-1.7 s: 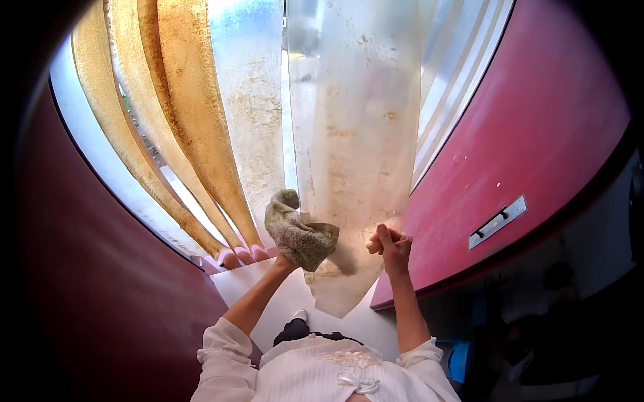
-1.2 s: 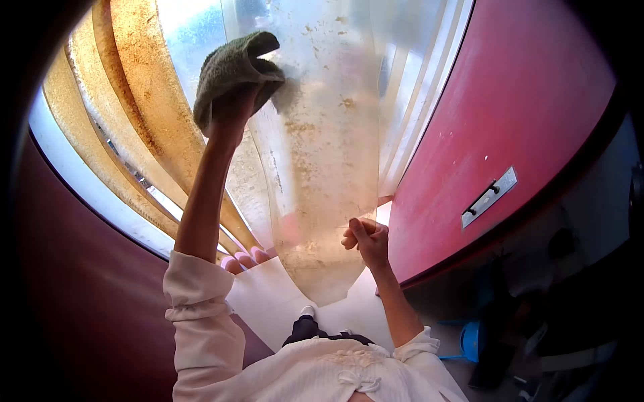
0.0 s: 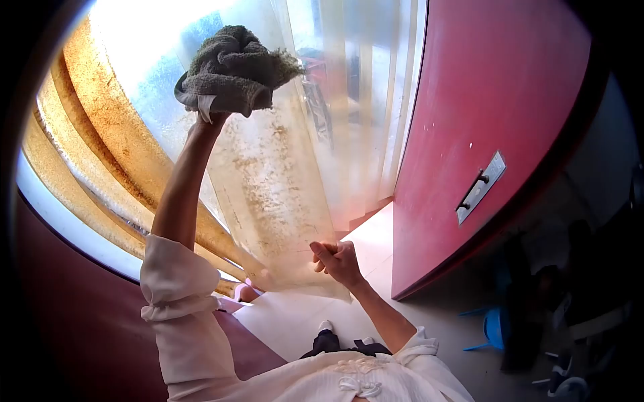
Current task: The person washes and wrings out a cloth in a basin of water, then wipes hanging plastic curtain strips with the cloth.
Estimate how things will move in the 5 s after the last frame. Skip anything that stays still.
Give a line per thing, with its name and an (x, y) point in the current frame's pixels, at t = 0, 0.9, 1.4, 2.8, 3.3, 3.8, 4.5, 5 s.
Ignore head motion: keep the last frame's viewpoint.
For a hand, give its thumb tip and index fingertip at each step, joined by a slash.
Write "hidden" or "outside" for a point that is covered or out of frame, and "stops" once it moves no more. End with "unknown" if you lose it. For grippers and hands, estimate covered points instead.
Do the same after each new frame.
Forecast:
olive green cloth: (233, 72) (281, 167) (174, 33) (233, 65) (292, 250) (298, 249) (282, 200) (327, 339)
stained clear plastic curtain strip: (264, 166) (265, 129) (243, 156) (264, 161) (242, 167) (285, 188) (283, 237) (271, 221)
left hand: (270, 102)/(267, 95) (237, 152)/(266, 148) (185, 19)/(216, 17) (274, 144)/(275, 122) (277, 253)/(280, 229) (336, 285)/(329, 265) (238, 197)/(277, 176) (319, 336)/(334, 326)
right hand: (312, 245)/(316, 261) (339, 232)/(346, 252) (317, 243)/(327, 262) (321, 241)/(328, 259) (328, 242)/(334, 256) (364, 246)/(378, 264) (361, 318)/(379, 326) (362, 338)/(366, 345)

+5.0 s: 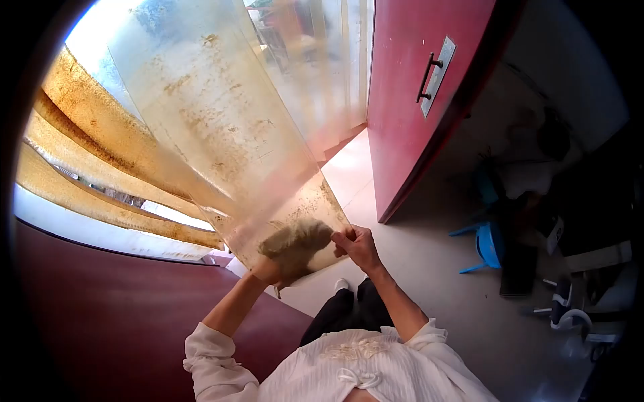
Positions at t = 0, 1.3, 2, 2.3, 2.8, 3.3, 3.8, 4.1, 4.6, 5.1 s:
olive green cloth: (297, 244) (341, 219) (335, 182) (332, 139) (379, 269) (287, 127) (291, 235) (252, 180) (301, 274) (317, 265)
stained clear plastic curtain strip: (221, 126) (255, 132) (256, 119) (274, 128) (285, 144) (296, 172) (302, 138) (318, 153) (309, 154) (300, 147)
left hand: (287, 240)/(302, 229) (348, 233)/(343, 211) (369, 180)/(374, 153) (379, 187)/(384, 161) (386, 264)/(389, 235) (333, 139)/(327, 131) (292, 233)/(283, 210) (248, 166)/(246, 152) (305, 255)/(307, 246) (315, 250)/(316, 246)
right hand: (332, 235)/(339, 246) (380, 287)/(370, 284) (375, 257)/(371, 254) (384, 247)/(379, 245) (369, 260)/(371, 251) (372, 268)/(366, 269) (387, 268)/(381, 268) (400, 269)/(394, 276) (403, 255)/(398, 263) (396, 261)/(392, 268)

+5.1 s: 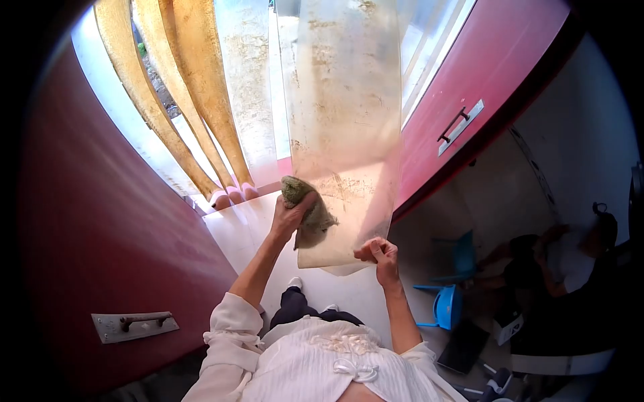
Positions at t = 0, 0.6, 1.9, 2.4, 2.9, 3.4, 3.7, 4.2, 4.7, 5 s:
olive green cloth: (308, 211) (298, 124) (321, 215) (354, 175) (357, 147) (352, 150) (360, 206) (259, 167) (333, 161) (351, 183)
stained clear plastic curtain strip: (344, 116) (349, 111) (342, 112) (332, 92) (330, 88) (337, 84) (322, 92) (322, 93) (357, 103) (365, 113)
left hand: (314, 196)/(314, 196) (294, 95)/(303, 98) (298, 193)/(317, 189) (347, 160)/(362, 160) (362, 144)/(373, 151) (356, 120)/(376, 142) (355, 215)/(357, 213) (252, 157)/(266, 156) (347, 197)/(345, 192) (360, 202)/(366, 190)
right hand: (372, 239)/(366, 247) (363, 209)/(372, 231) (370, 207)/(377, 225) (366, 207)/(371, 229) (363, 214)/(368, 237) (361, 215)/(368, 239) (362, 217)/(369, 239) (346, 222)/(351, 206) (356, 235)/(355, 197) (376, 237)/(373, 208)

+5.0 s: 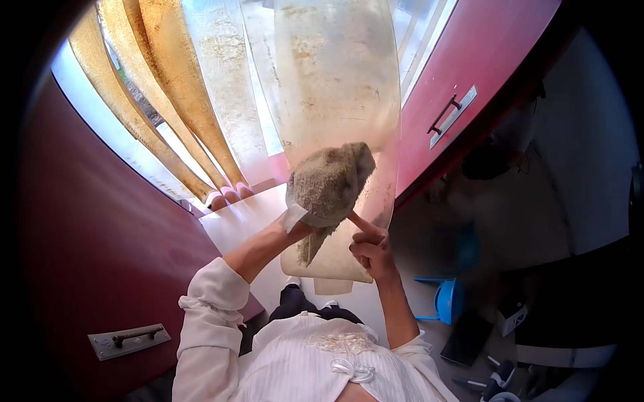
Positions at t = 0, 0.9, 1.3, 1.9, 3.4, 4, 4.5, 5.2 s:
olive green cloth: (327, 189) (351, 186) (332, 174) (341, 226) (288, 211) (305, 201) (273, 204) (263, 203)
stained clear plastic curtain strip: (337, 111) (320, 120) (319, 121) (296, 120) (328, 53) (315, 36) (273, 45) (270, 60)
left hand: (337, 209)/(343, 195) (364, 191)/(373, 192) (348, 202)/(352, 198) (342, 242)/(350, 230) (292, 194)/(299, 196) (318, 159)/(338, 148) (266, 188)/(286, 189) (259, 199)/(282, 196)
right hand: (353, 248)/(350, 216) (343, 243)/(340, 227) (345, 226)/(345, 223) (329, 239)/(334, 226) (363, 256)/(366, 277) (348, 224)/(347, 235) (342, 35)/(290, 44) (275, 90)/(279, 92)

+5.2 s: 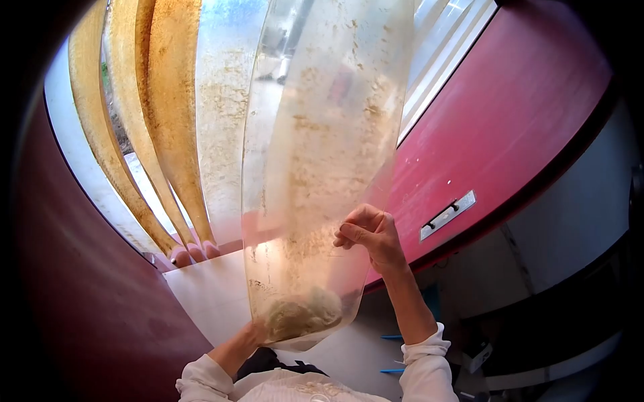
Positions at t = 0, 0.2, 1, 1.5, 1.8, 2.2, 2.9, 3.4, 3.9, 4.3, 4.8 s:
olive green cloth: (300, 315) (302, 318) (296, 313) (293, 319) (296, 322) (297, 324) (296, 327) (295, 329) (293, 330) (248, 295) (300, 209)
stained clear plastic curtain strip: (322, 166) (318, 164) (322, 158) (311, 176) (319, 179) (323, 186) (324, 179) (321, 177) (325, 163) (337, 163) (356, 181)
left hand: (299, 313)/(316, 306) (304, 322)/(321, 311) (288, 304)/(304, 299) (287, 307)/(302, 302) (290, 310)/(307, 306) (292, 322)/(308, 315) (287, 312)/(305, 310) (285, 310)/(304, 309) (287, 314)/(304, 313) (229, 281)/(240, 271) (319, 197)/(307, 178)
right hand: (347, 223)/(349, 224) (338, 184)/(369, 154) (286, 237)/(291, 186) (290, 272)/(284, 229) (289, 275)/(289, 239) (290, 271)/(289, 241) (292, 273)/(290, 247) (302, 268)/(297, 242) (336, 203)/(275, 202) (370, 200)/(275, 182) (357, 212)/(277, 209)

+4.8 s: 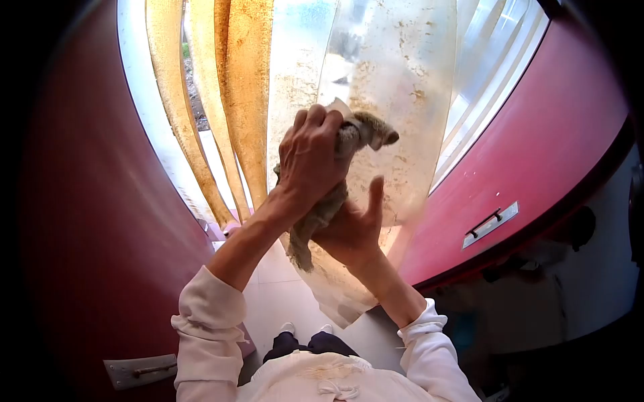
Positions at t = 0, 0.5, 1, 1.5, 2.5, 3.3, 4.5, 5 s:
olive green cloth: (337, 166) (377, 153) (348, 245) (319, 285) (406, 356) outside (396, 318) (321, 380)
stained clear plastic curtain strip: (387, 151) (385, 148) (368, 149) (364, 193) (408, 298) (403, 300) (402, 304) (370, 267)
left hand: (355, 160)/(345, 141) (420, 127)/(423, 108) (356, 278)/(380, 263) (342, 306)/(348, 299) (402, 366)/(406, 360) (417, 396)/(422, 394) (390, 341)/(393, 313) (332, 378)/(334, 371)
right hand: (387, 180)/(320, 167) (390, 199)/(309, 201) (352, 254)/(316, 255) (375, 287)/(328, 268) (410, 355)/(404, 366) (401, 392)/outside (376, 373)/(377, 384) (367, 375)/(365, 384)

